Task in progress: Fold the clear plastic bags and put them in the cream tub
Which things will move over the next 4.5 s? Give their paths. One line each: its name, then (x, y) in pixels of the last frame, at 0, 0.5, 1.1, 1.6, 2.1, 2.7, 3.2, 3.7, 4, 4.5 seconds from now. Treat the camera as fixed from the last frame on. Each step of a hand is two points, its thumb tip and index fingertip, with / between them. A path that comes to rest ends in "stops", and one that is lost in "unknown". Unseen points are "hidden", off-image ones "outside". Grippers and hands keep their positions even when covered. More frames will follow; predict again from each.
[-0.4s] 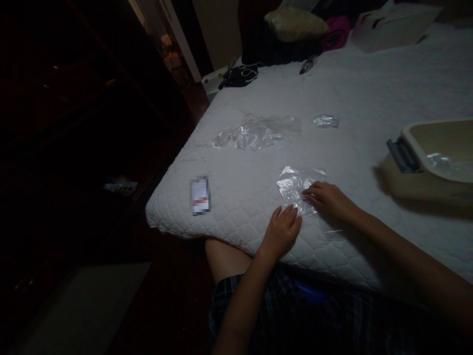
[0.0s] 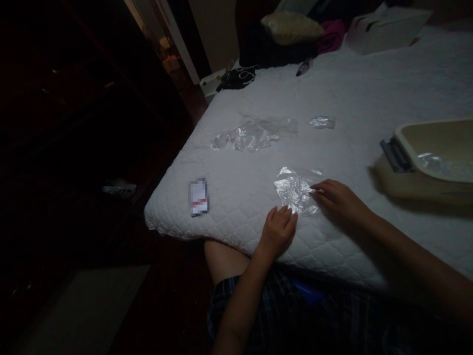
clear plastic bag: (296, 189) (306, 191) (306, 191) (308, 190) (307, 189) (304, 189) (305, 189) (306, 189) stops
left hand: (294, 225)/(297, 216) (311, 230)/(314, 217) (311, 232)/(312, 219) (311, 232)/(313, 219) (311, 232)/(313, 219) (311, 233)/(313, 220) (309, 232)/(316, 223) (310, 231)/(315, 221) (308, 230)/(315, 221) (321, 235)/(322, 220)
right hand: (314, 193)/(309, 190) (342, 230)/(330, 223) (334, 225)/(325, 223) (328, 217)/(324, 218) (320, 203)/(317, 200) (313, 202)/(308, 198) (313, 202)/(308, 199) (326, 196)/(320, 193) (355, 214)/(347, 207) (352, 224)/(340, 217)

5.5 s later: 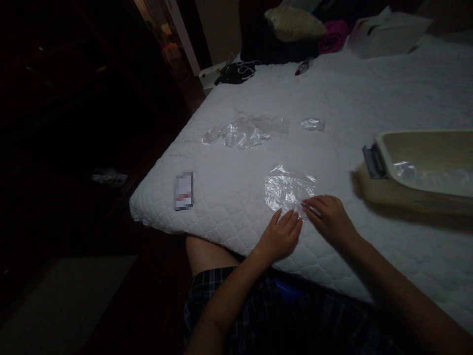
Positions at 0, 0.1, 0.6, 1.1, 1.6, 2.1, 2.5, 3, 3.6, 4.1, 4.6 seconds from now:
clear plastic bag: (290, 190) (290, 190) (289, 190) (289, 191) (288, 192) (287, 200) stops
left hand: (298, 236)/(302, 220) (297, 235)/(302, 221) (294, 235)/(301, 225) (292, 231)/(294, 218) (259, 198)/(256, 190) (268, 210)/(262, 206) (257, 184)/(256, 191) (263, 187)/(262, 186) (263, 188)/(261, 186) (263, 188)/(261, 186) (263, 192)/(262, 186)
right hand: (306, 209)/(302, 204) (306, 210)/(301, 205) (304, 212)/(297, 209) (329, 199)/(325, 199) (312, 207)/(315, 204) (314, 206)/(316, 200) (317, 186)/(316, 191) (307, 185)/(305, 184) (300, 184)/(301, 184) (303, 185)/(303, 185) (304, 188)/(302, 184)

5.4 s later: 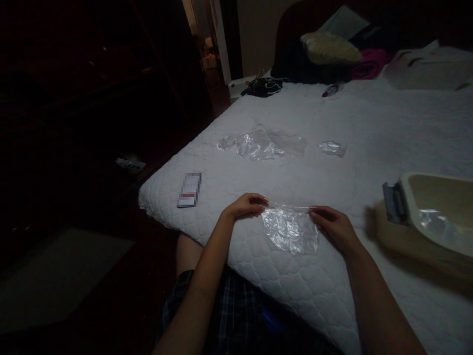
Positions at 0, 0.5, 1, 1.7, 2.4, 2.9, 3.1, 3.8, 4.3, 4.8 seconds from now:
left hand: (266, 211)/(268, 204) (268, 208)/(268, 201) (266, 213)/(268, 207) (267, 211)/(267, 211) (267, 215)/(265, 209) (263, 213)/(260, 222) (272, 218)/(266, 223) (275, 220)/(267, 215) stops
right hand: (310, 214)/(310, 210) (310, 214)/(310, 210) (312, 217)/(310, 213) (319, 217)/(311, 217) (310, 217)/(310, 210) (327, 225)/(324, 236) (321, 225)/(319, 231) (318, 230)/(317, 224) (318, 225)/(317, 224) (313, 233)/(315, 224)

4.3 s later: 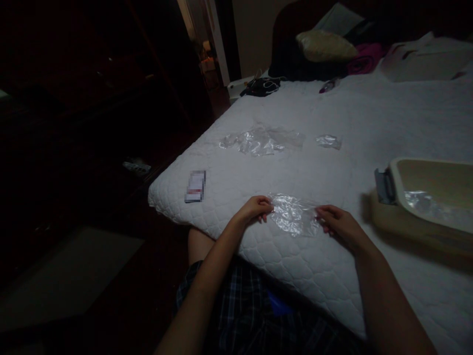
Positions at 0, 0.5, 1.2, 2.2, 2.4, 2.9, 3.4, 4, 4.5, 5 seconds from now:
clear plastic bag: (294, 214) (294, 214) (295, 215) (296, 220) (299, 221) (291, 221) (284, 221) (281, 221) (286, 222) (299, 226)
left hand: (275, 209)/(272, 205) (274, 210)/(272, 205) (275, 210)/(273, 206) (270, 214)/(277, 211) (270, 214)/(278, 211) (269, 216)/(278, 212) (270, 214)/(278, 213) (267, 218)/(276, 213) (278, 241)/(282, 224) (279, 241)/(283, 227)
right hand: (316, 211)/(316, 212) (312, 218)/(314, 212) (316, 214)/(317, 211) (321, 220)/(322, 214) (335, 214)/(331, 205) (300, 229)/(299, 209) (294, 225)/(291, 213) (297, 230)/(289, 221) (293, 240)/(289, 221) (322, 228)/(318, 222)

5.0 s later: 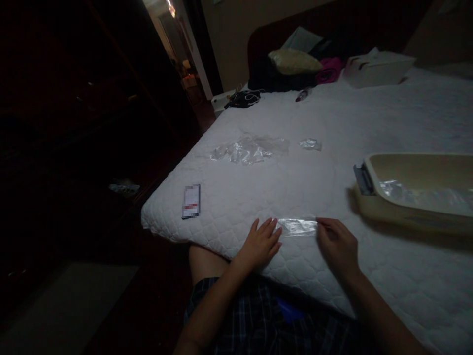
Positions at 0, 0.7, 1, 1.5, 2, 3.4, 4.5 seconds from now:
clear plastic bag: (297, 227) (292, 228) (294, 226) (292, 225) (293, 219) (291, 214) (292, 212)
left hand: (280, 245)/(282, 230) (271, 231)/(278, 226) (286, 230)/(291, 225) (283, 227)/(287, 219) (284, 224)/(286, 220) (283, 213)/(282, 217) (288, 222)/(293, 215)
right hand: (318, 225)/(314, 220) (302, 226)/(293, 228) (304, 225)/(294, 221) (302, 229)/(295, 223) (300, 227)/(296, 224) (299, 218)/(298, 214) (302, 222)/(296, 216)

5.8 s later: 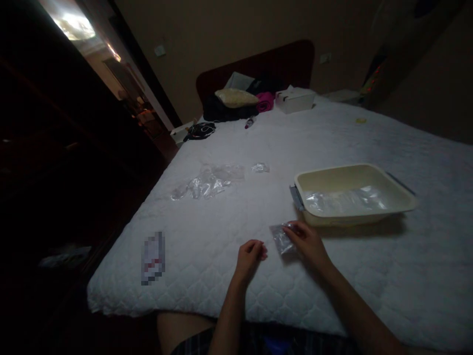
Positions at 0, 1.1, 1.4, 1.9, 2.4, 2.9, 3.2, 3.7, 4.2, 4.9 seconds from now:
clear plastic bag: hidden hidden hidden (227, 175) (227, 175) (227, 175) (230, 173) (244, 198) (250, 256) (254, 274)
left hand: (263, 241)/(265, 245) (260, 238)/(262, 247) (259, 237)/(263, 247) (258, 237)/(263, 246) (229, 234)/(232, 242) (237, 202)/(239, 198) (239, 189)/(241, 185) (238, 188)/(239, 187) (221, 222)/(222, 221) (230, 241)/(230, 232)

